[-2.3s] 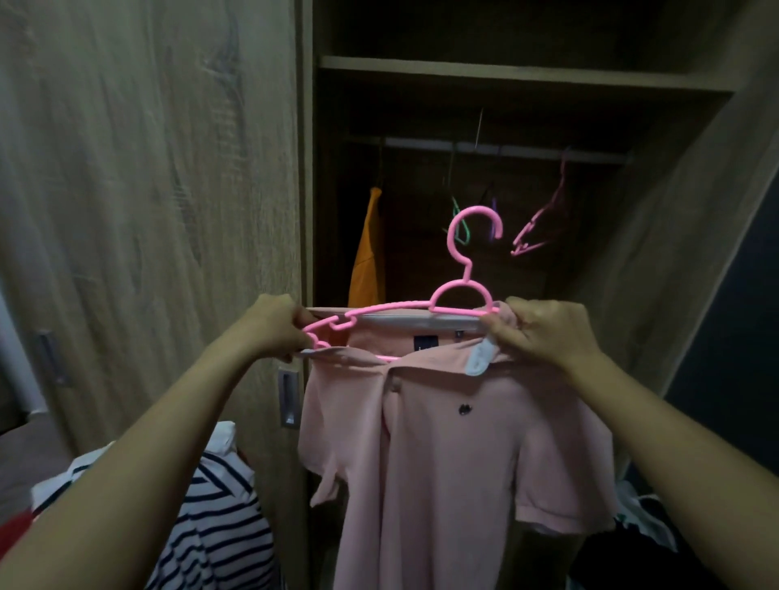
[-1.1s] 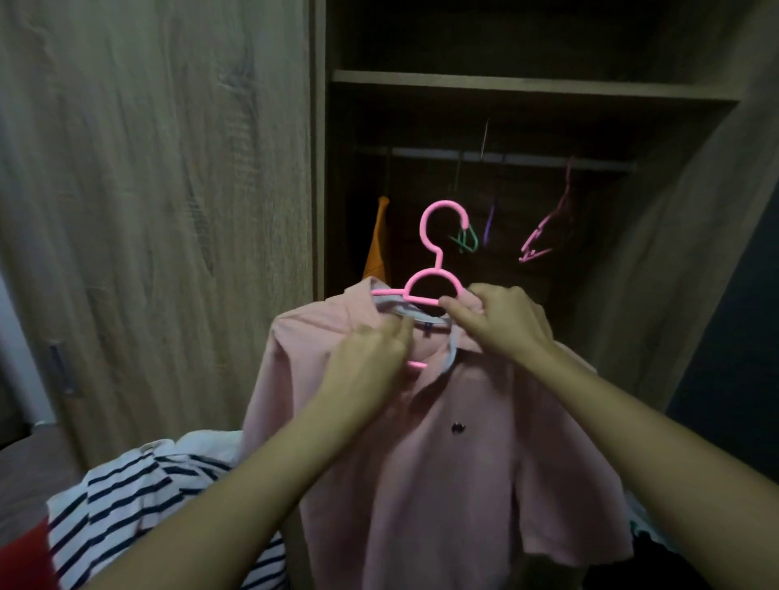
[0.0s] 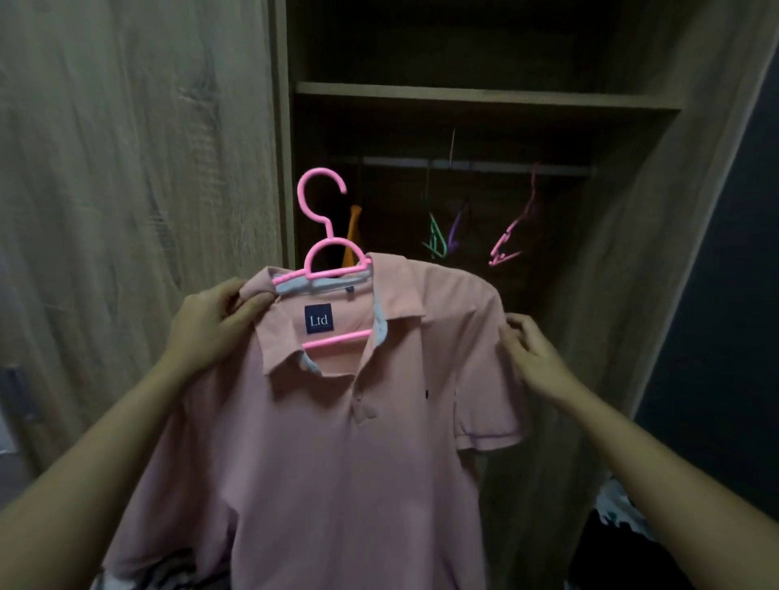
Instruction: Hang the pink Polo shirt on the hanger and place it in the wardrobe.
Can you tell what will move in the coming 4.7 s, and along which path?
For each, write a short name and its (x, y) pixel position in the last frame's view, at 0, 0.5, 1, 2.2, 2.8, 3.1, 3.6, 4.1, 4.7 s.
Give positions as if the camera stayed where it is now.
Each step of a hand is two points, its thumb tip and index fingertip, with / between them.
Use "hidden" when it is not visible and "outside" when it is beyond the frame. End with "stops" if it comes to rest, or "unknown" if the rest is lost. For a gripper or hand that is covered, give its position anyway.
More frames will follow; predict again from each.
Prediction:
pink polo shirt: (347, 432) (361, 459) (357, 468) (380, 466) (380, 459) (398, 442) (410, 360) (391, 313) (392, 290)
pink plastic hanger: (337, 270) (351, 307) (384, 310) (392, 311) (411, 298) (425, 271) (410, 207) (398, 175) (389, 197)
left hand: (269, 295)/(254, 307) (279, 332)/(268, 334) (317, 327)/(310, 336) (322, 334)/(328, 326) (342, 326)/(308, 343) (388, 326)/(375, 330) (412, 276)/(405, 240) (409, 223)/(398, 197) (401, 308)/(388, 277)
right hand: (500, 321)/(498, 315) (539, 306)/(527, 327) (476, 329)/(480, 355) (464, 312)/(456, 315) (410, 289)/(414, 293) (404, 272)/(403, 292) (385, 245)/(393, 215) (390, 193)/(386, 192) (380, 227)/(379, 215)

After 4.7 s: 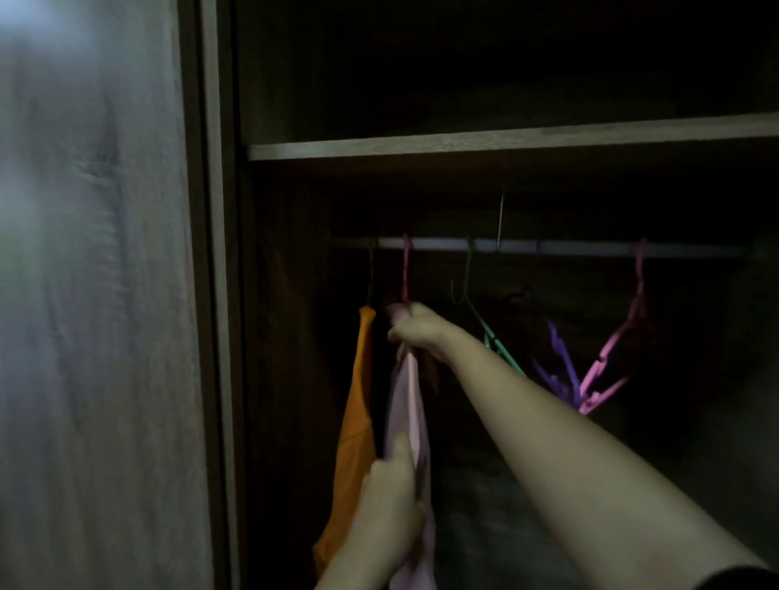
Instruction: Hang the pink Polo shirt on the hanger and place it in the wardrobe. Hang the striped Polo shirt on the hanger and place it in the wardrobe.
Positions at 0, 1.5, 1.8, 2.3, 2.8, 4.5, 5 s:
pink polo shirt: (410, 426) (368, 530) stops
left hand: (411, 479)/(396, 416) outside outside outside outside outside unknown
right hand: (390, 334)/(393, 314) outside outside outside outside outside outside

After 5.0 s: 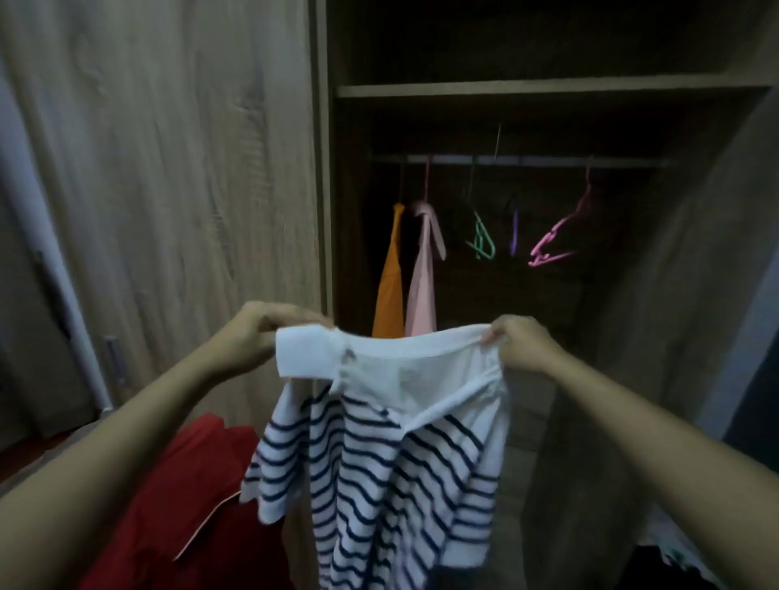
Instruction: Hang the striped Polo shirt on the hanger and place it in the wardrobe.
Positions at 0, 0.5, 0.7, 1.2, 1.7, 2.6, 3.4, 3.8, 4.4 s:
white striped polo shirt: (389, 450) (450, 476) (486, 447) (502, 496) (462, 520) (434, 501) (565, 388) (567, 356) (545, 388)
green plastic hanger: (481, 236) (481, 236) (481, 236) (481, 236) (481, 236) (481, 236) (492, 238) (496, 235) (480, 245)
right hand: (503, 347)/(478, 344) (476, 317)/(449, 302) (513, 299)/(483, 284) (625, 345)/(582, 345) (601, 402)/(580, 398) (568, 411)/(523, 401) (559, 296)/(541, 286) (580, 292)/(553, 274) (557, 322)/(532, 307)

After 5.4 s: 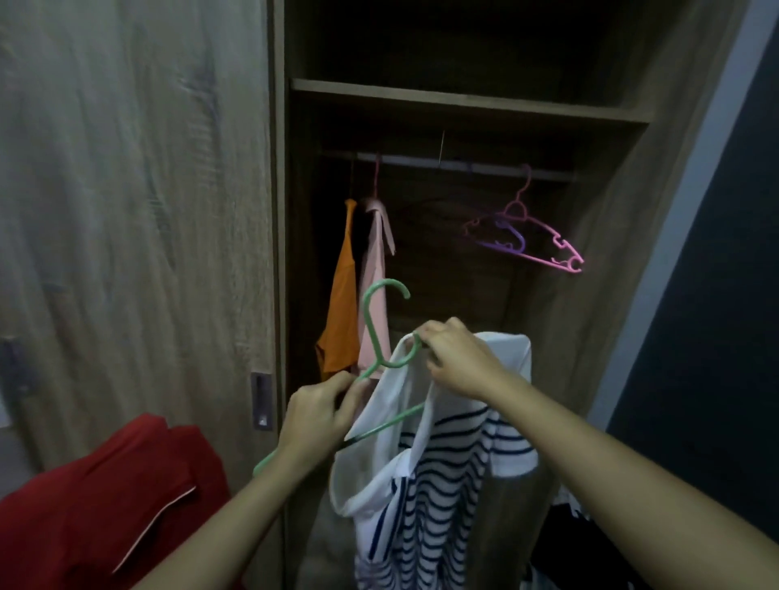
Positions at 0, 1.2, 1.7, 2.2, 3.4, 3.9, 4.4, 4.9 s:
white striped polo shirt: (426, 462) (459, 458) (434, 472) (392, 474) (381, 460) (377, 421) (378, 378) (388, 376)
green plastic hanger: (383, 383) (446, 318) (415, 340) (404, 340) (398, 320) (399, 282) (421, 254) (436, 267)
purple plastic hanger: (487, 229) (487, 229) (487, 229) (487, 229) (487, 229) (487, 229) (432, 219) (428, 213)
left hand: (366, 381)/(363, 391) (376, 449)/(386, 384) (361, 360)/(363, 342) (337, 347)/(323, 356) (332, 353)/(335, 358) (371, 314)/(363, 324) (406, 283)/(397, 292) (419, 301)/(411, 306)
right hand: (417, 358)/(405, 337) (486, 261)/(509, 298) (446, 309)/(449, 296) (438, 315)/(445, 304) (476, 308)/(464, 310) (452, 263)/(450, 250) (428, 216)/(427, 225) (427, 193)/(423, 202)

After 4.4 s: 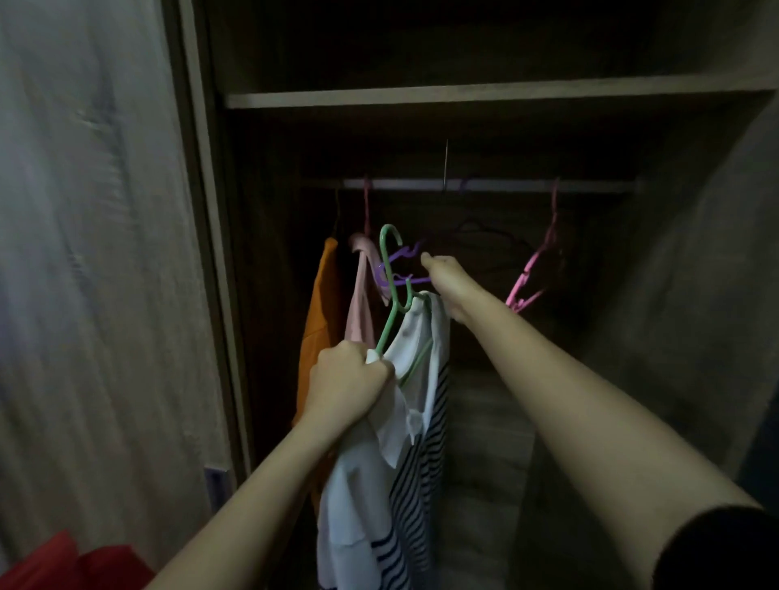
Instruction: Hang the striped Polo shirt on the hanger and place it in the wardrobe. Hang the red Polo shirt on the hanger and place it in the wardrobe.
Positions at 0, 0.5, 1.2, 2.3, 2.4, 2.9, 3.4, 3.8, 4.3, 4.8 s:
white striped polo shirt: (383, 456) (411, 440) (436, 423) (418, 385) (418, 386) (444, 384) (407, 348) stops
green plastic hanger: (398, 322) (417, 342) (431, 282) (412, 231) stops
red polo shirt: (73, 569) (73, 569) (73, 569) (73, 569) (73, 569) (73, 569) (73, 569) (73, 569) outside outside
purple plastic hanger: (432, 258) (437, 247) (526, 255) (527, 255) (524, 255) (503, 276) stops
left hand: (386, 359)/(375, 371) (409, 382)/(399, 388) (425, 310)/(416, 318) (417, 268)/(407, 266) (422, 273)/(409, 270) (429, 309)/(413, 294) (119, 537)/(113, 509) outside outside outside
right hand: (424, 255)/(428, 265) (425, 222)/(424, 234) (480, 237)/(477, 236) (500, 281)/(509, 246) (498, 283)/(511, 243) (455, 290)/(455, 260) (200, 468)/(204, 430) outside/(89, 555) outside/(46, 565) outside

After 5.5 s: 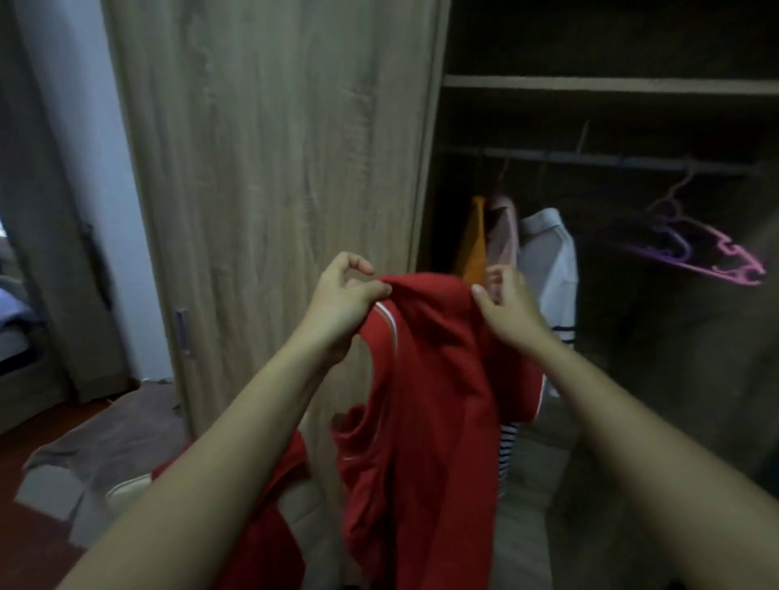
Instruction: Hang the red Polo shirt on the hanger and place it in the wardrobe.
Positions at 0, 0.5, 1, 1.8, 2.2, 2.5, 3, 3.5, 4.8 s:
red polo shirt: (426, 426) (444, 451) (455, 446) (501, 491) (574, 468) (604, 435) (675, 422) (667, 410) (590, 467)
purple plastic hanger: (645, 237) (645, 237) (645, 237) (645, 237) (645, 237) (645, 237) (649, 235) (651, 209) (540, 372)
left hand: (397, 293)/(382, 278) (402, 283)/(406, 272) (407, 290)/(398, 293) (492, 363)/(482, 347) (508, 320)/(514, 325) (569, 294)/(565, 310) (684, 216)/(633, 219) (691, 201)/(657, 193) (487, 362)/(479, 362)
right hand: (478, 281)/(484, 279) (513, 417)/(508, 397) (578, 347)/(567, 345) (652, 413)/(628, 406) (710, 371)/(667, 366) (742, 337)/(690, 331) (709, 317)/(675, 310) (732, 311)/(691, 301) (590, 351)/(560, 323)

